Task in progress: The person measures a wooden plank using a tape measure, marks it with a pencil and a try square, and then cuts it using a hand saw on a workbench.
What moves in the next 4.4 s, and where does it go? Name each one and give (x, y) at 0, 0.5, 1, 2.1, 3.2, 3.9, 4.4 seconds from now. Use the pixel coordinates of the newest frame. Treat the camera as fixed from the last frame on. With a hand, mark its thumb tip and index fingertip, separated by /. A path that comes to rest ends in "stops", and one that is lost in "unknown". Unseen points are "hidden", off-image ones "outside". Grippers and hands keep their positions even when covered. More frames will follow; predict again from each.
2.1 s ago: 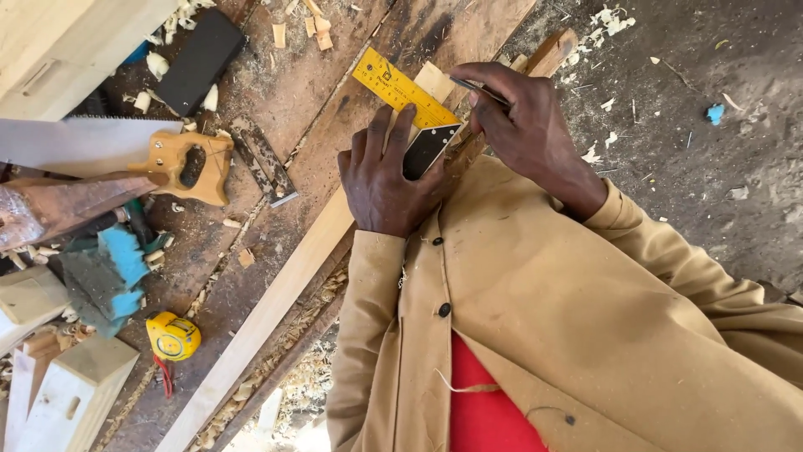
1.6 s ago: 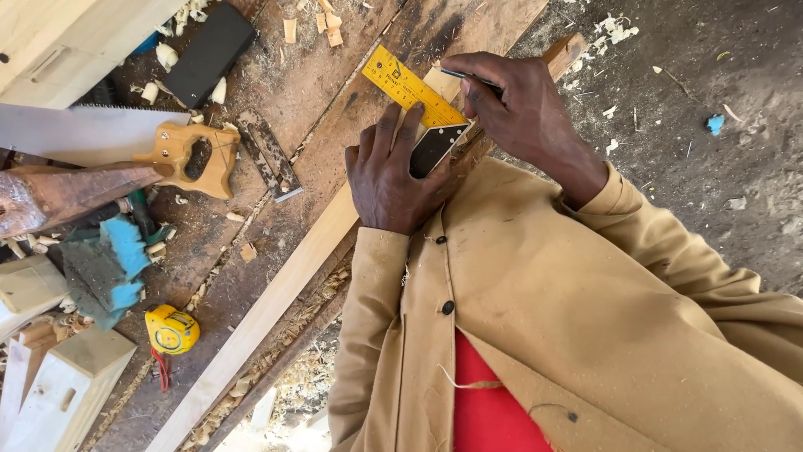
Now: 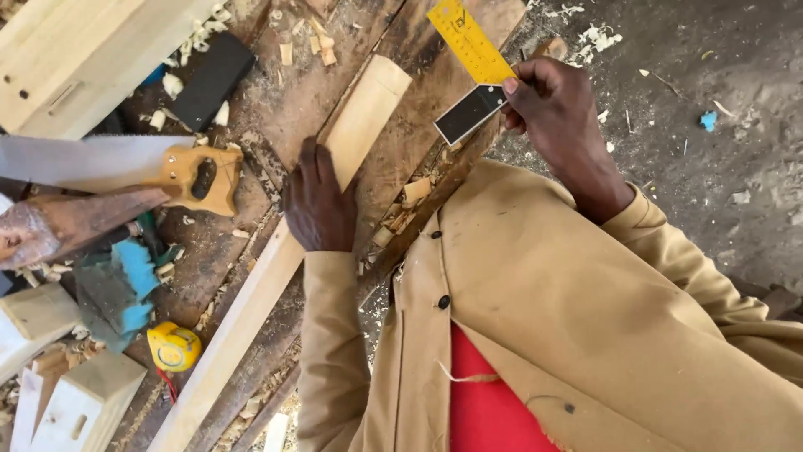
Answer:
yellow try square with black handle: (481, 72) (400, 123) (409, 114) (391, 99) (392, 112) (270, 401) (248, 404)
dark pencil: hidden hidden (463, 69) (418, 69) (463, 128) hidden hidden
long pale wooden plank: (279, 257) (299, 288) (314, 271) (314, 271) (314, 271) (279, 313) (246, 353)
left hand: (370, 167)/(326, 149) (438, 160)/(388, 116) (436, 156)/(402, 113) (410, 132)/(390, 105) (428, 154)/(392, 117) (296, 377)/(286, 408) (282, 393)/(266, 412)
right hand: (511, 85)/(506, 95) (435, 124)/(435, 129) (471, 83)/(458, 61) (414, 72)/(407, 61) (476, 131)/(462, 122) (327, 261)/(306, 265) (398, 241)/(373, 245)

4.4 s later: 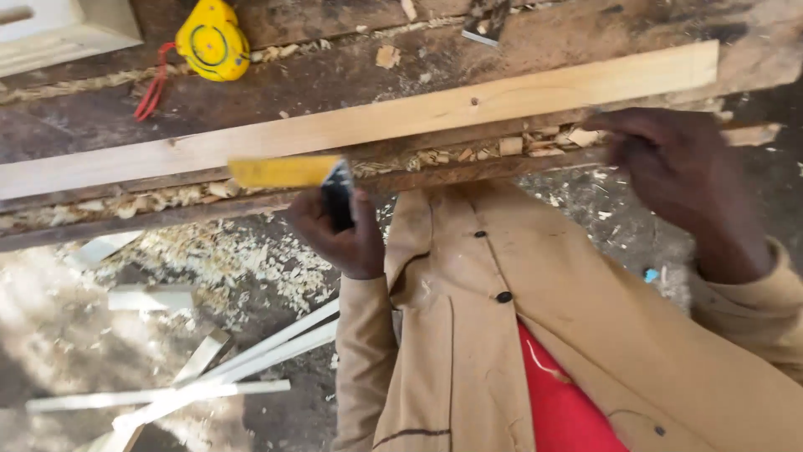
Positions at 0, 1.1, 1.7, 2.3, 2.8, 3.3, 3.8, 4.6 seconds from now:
yellow try square with black handle: (311, 176) (527, 202) (567, 153) (575, 125) (583, 96) (476, 94) (500, 77) (528, 95)
dark pencil: hidden hidden hidden hidden hidden (560, 87) (581, 94) (604, 123)
long pale wooden plank: (358, 123) (323, 220) (356, 207) (371, 113) (391, 119) (391, 128) (387, 108) (458, 121)
left hand: (354, 195)/(326, 199) (347, 193)/(334, 180) (314, 195)/(356, 182) (375, 139)/(356, 89) (456, 106)/(442, 76) (475, 148)/(475, 91) (493, 125)/(495, 75) (519, 153)/(527, 98)
right hand: (610, 151)/(574, 136) (522, 239)/(509, 232) (560, 165)/(573, 205) unknown

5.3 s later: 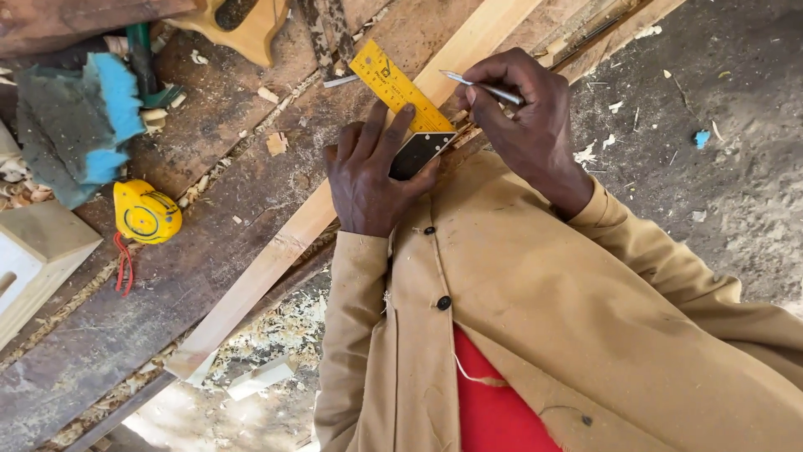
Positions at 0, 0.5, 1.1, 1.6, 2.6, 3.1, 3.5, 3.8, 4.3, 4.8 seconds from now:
yellow try square with black handle: (409, 107) (406, 104) (404, 101) (406, 103) (501, 57) (399, 92) (409, 90) stops
dark pencil: (484, 88) (480, 105) (476, 122) (442, 93) (460, 102) (469, 107) (523, 76) (515, 59) (417, 67) (468, 107)
long pale wooden plank: (370, 157) (370, 157) (370, 157) (370, 157) (342, 150) (363, 143) (364, 149) stops
left hand: (436, 152)/(406, 109) (434, 155)/(405, 110) (439, 154)/(406, 107) (435, 159)/(403, 110) (379, 139)/(348, 108) (449, 150)/(388, 96) (424, 149)/(405, 106) stops
right hand: (470, 83)/(471, 81) (450, 103)/(433, 90) (456, 130)/(449, 136) (448, 96)/(437, 88) (523, 78)/(519, 96) (432, 114)/(442, 129) (485, 61)/(474, 89) (492, 44)/(475, 49) (441, 75)/(416, 57) (490, 107)/(463, 109)

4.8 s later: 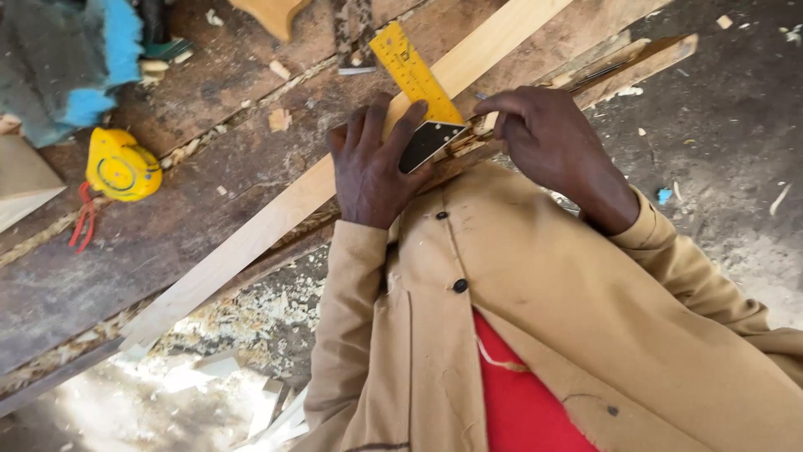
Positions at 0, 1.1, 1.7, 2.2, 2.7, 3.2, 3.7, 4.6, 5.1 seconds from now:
yellow try square with black handle: (423, 92) (482, 87) (454, 66) (451, 56) (451, 51) (461, 49) (459, 44) (465, 53) (472, 62)
dark pencil: (479, 116) hidden (570, 24) (511, 35) (520, 23) (518, 26) (517, 30) (504, 76) outside
long pale wooden plank: (364, 143) (376, 139) (413, 122) (417, 109) (426, 105) stops
left hand: (426, 154)/(418, 103) (444, 118)/(422, 74) (482, 120)/(456, 71) (466, 95)/(455, 57) (472, 94)/(456, 52) (481, 94)/(464, 48) (476, 89)/(464, 47) (481, 106)/(468, 52) (473, 117)/(473, 49)
right hand: (501, 118)/(474, 117) (512, 117)/(517, 137) (561, 48)/(547, 60) (515, 40)/(508, 21) (513, 21)/(508, 7) (512, 25)/(503, 11) (512, 29)/(503, 15) (522, 96)/(511, 81) (649, 16)/outside

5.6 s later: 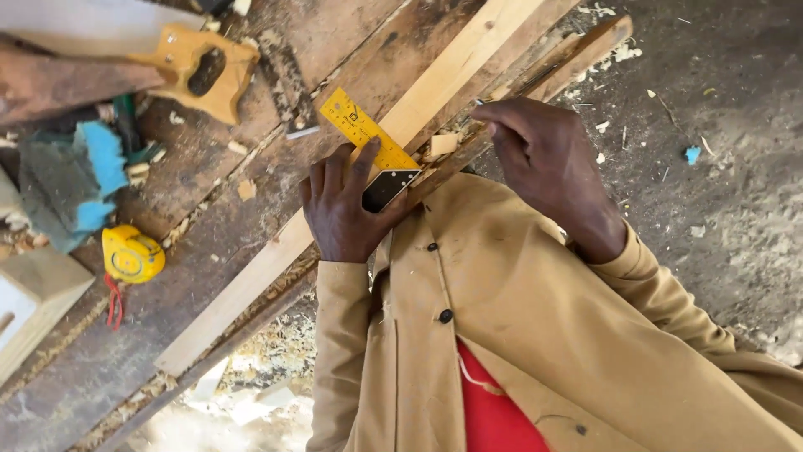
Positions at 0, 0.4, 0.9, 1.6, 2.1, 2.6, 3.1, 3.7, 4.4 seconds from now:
yellow try square with black handle: (374, 147) (371, 157) (371, 154) (369, 150) (365, 152) (450, 100) (405, 140) (365, 132) (360, 135)
dark pencil: (483, 105) (469, 131) (472, 134) (463, 158) (433, 163) (514, 119) (469, 147) (423, 108) (420, 141)
long pale wooden plank: (358, 169) (353, 187) (344, 189) (344, 189) (344, 189) (335, 184) (328, 185) stops
left hand: (412, 186)/(374, 139) (407, 196)/(376, 158) (405, 195)/(370, 153) (404, 196)/(368, 151) (405, 199)/(361, 149) (372, 170)/(340, 152) (393, 171)/(339, 130) (399, 177)/(360, 139) (399, 178)/(357, 139)
right hand: (495, 127)/(468, 116) (471, 136)/(439, 128) (469, 134)/(444, 132) (443, 160)/(443, 162) (408, 167)/(408, 169) (486, 116)/(487, 121) (446, 151)/(443, 153) (411, 108)/(398, 98) (431, 151)/(399, 145)

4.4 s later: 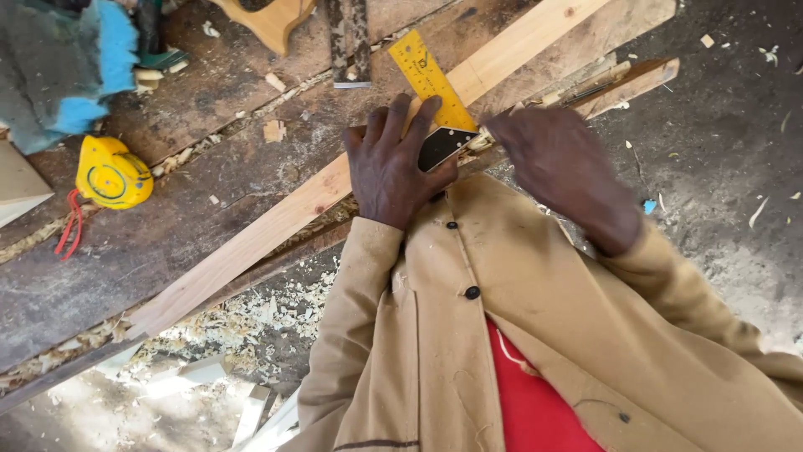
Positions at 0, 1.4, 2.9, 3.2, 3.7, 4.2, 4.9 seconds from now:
yellow try square with black handle: (435, 97) (437, 107) (440, 103) (528, 66) (445, 96) (457, 105) (459, 101)
dark pencil: (502, 117) hidden hidden hidden hidden (597, 92) (527, 94)
long pale wooden plank: (386, 144) (379, 145) (387, 145) (369, 119) (397, 135) (406, 132) (402, 138)
left hand: (459, 152)/(434, 99) (450, 167)/(432, 112) (455, 173)/(433, 108) (394, 129)/(379, 95) (472, 171)/(446, 101) (481, 160)/(458, 120) (475, 163)/(458, 108)
right hand: (511, 129)/(476, 116) (507, 115)/(492, 132) (480, 141)/(475, 142) (549, 97)/(542, 106) (471, 132)/(476, 155) (578, 66)/(554, 57) (525, 89)/(506, 71)

